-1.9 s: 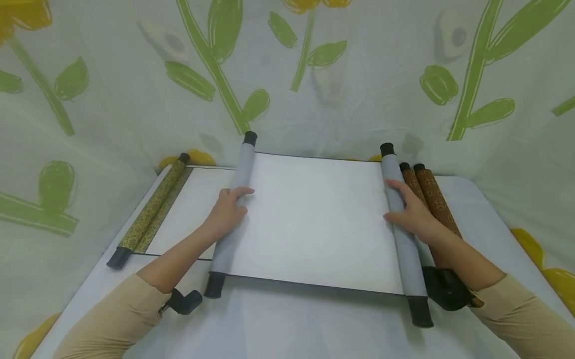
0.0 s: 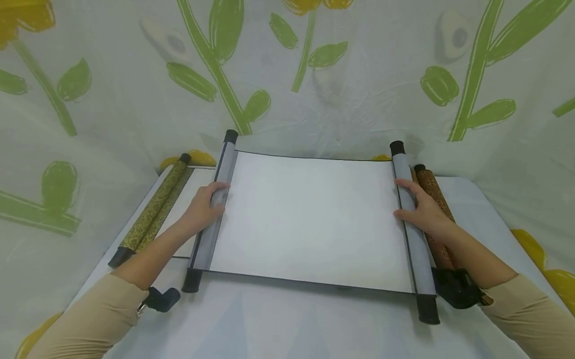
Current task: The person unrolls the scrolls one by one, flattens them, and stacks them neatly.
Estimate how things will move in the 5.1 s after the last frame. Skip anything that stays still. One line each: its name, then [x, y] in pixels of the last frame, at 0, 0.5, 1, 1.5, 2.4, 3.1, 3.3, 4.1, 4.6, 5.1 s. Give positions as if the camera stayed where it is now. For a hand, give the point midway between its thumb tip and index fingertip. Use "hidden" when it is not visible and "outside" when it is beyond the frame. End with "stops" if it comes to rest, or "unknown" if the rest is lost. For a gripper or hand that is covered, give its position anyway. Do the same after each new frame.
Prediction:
gray scroll with white paper: [311, 219] [312, 217] [305, 218] [299, 220] [274, 210] [263, 214] stops
left hand: [221, 195] [220, 198] [211, 193] [201, 192] [181, 182] [173, 187] [174, 190] [178, 200] [179, 193] [194, 185]
right hand: [395, 195] [394, 195] [393, 196] [395, 194] [368, 186] [349, 192] [348, 192] [347, 195] [349, 195] [356, 191]

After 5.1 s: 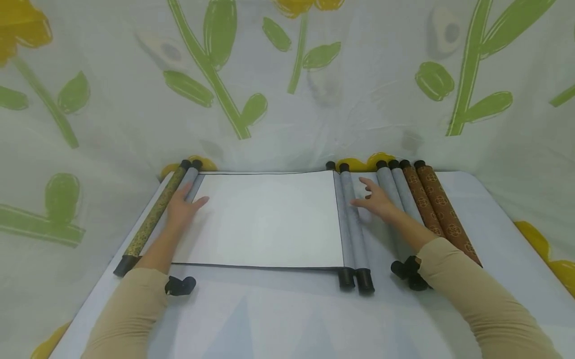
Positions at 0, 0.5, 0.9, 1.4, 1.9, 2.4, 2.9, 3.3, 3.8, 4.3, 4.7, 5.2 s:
gray scroll with white paper: [402, 211] [402, 211] [402, 211] [402, 211] [402, 211] [402, 211] [402, 211] [402, 211] [397, 215] [392, 219] [386, 222] [388, 224]
left hand: [194, 189] [208, 189] [225, 187] [249, 193] [274, 200] [301, 201] [341, 207] [366, 207] [390, 212] [399, 221] [403, 228] [405, 229]
right hand: [355, 190] [369, 187] [381, 191] [394, 201] [400, 205] [396, 205] [393, 208] [391, 207] unknown

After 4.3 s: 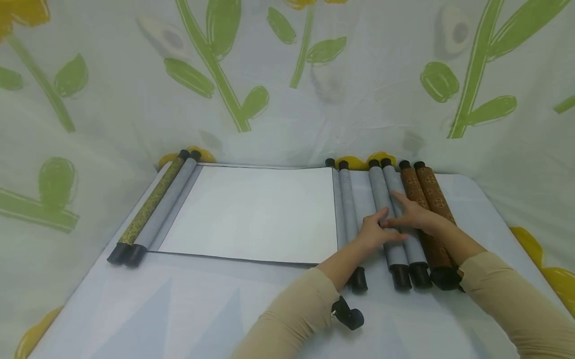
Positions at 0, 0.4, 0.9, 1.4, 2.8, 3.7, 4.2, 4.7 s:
gray scroll with white paper: [394, 219] [394, 220] [399, 221] [396, 224] [338, 234] [333, 232] stops
left hand: [397, 222] [400, 229] [402, 229] [405, 226] [329, 222] [313, 215] stops
right hand: [388, 208] [391, 209] [393, 209] [391, 209] [351, 211] stops

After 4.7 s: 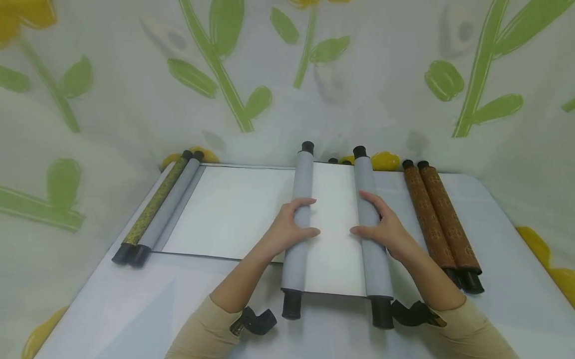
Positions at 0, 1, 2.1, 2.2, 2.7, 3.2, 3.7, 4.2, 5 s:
gray scroll with white paper: [335, 227] [332, 221] [324, 224] stops
left hand: [315, 215] [297, 210] [279, 209] [277, 209] [269, 207] [262, 207] [258, 206] [252, 205] [246, 205]
right hand: [357, 210] [362, 205] [367, 213] [366, 212] [372, 211] [373, 210] [379, 208] [380, 207] [387, 210]

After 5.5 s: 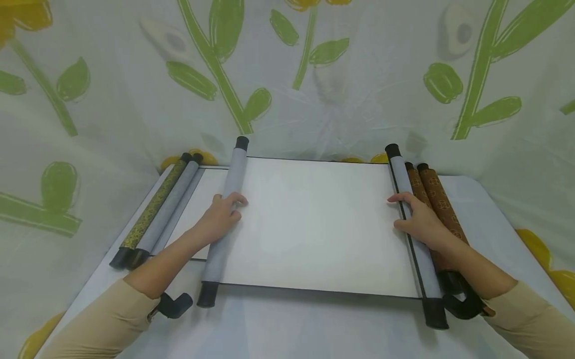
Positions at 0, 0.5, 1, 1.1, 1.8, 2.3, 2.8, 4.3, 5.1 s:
gray scroll with white paper: [319, 225] [319, 223] [315, 225] [315, 225] [307, 220] [305, 218] [302, 214] [273, 213] [274, 218]
left hand: [238, 209] [240, 207] [229, 206] [228, 206] [216, 199] [216, 199] [202, 191] [185, 187] [188, 198]
right hand: [392, 211] [392, 210] [398, 208] [397, 208] [401, 203] [398, 204] [399, 200] [361, 201] unknown

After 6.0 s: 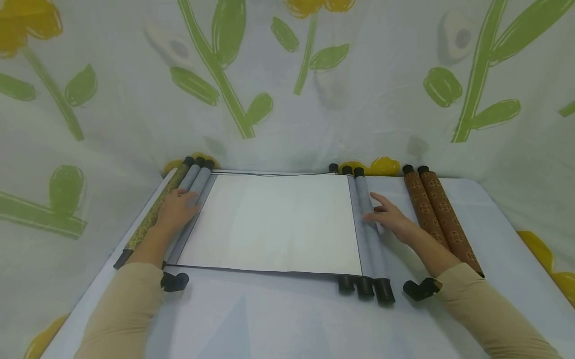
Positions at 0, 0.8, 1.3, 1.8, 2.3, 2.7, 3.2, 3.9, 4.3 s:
left hand: [194, 200] [211, 201] [228, 193] [245, 192] [263, 194] [283, 195] [315, 197] [364, 203] [384, 210]
right hand: [367, 205] [394, 200] [419, 200] [445, 205] [448, 221] [446, 221] stops

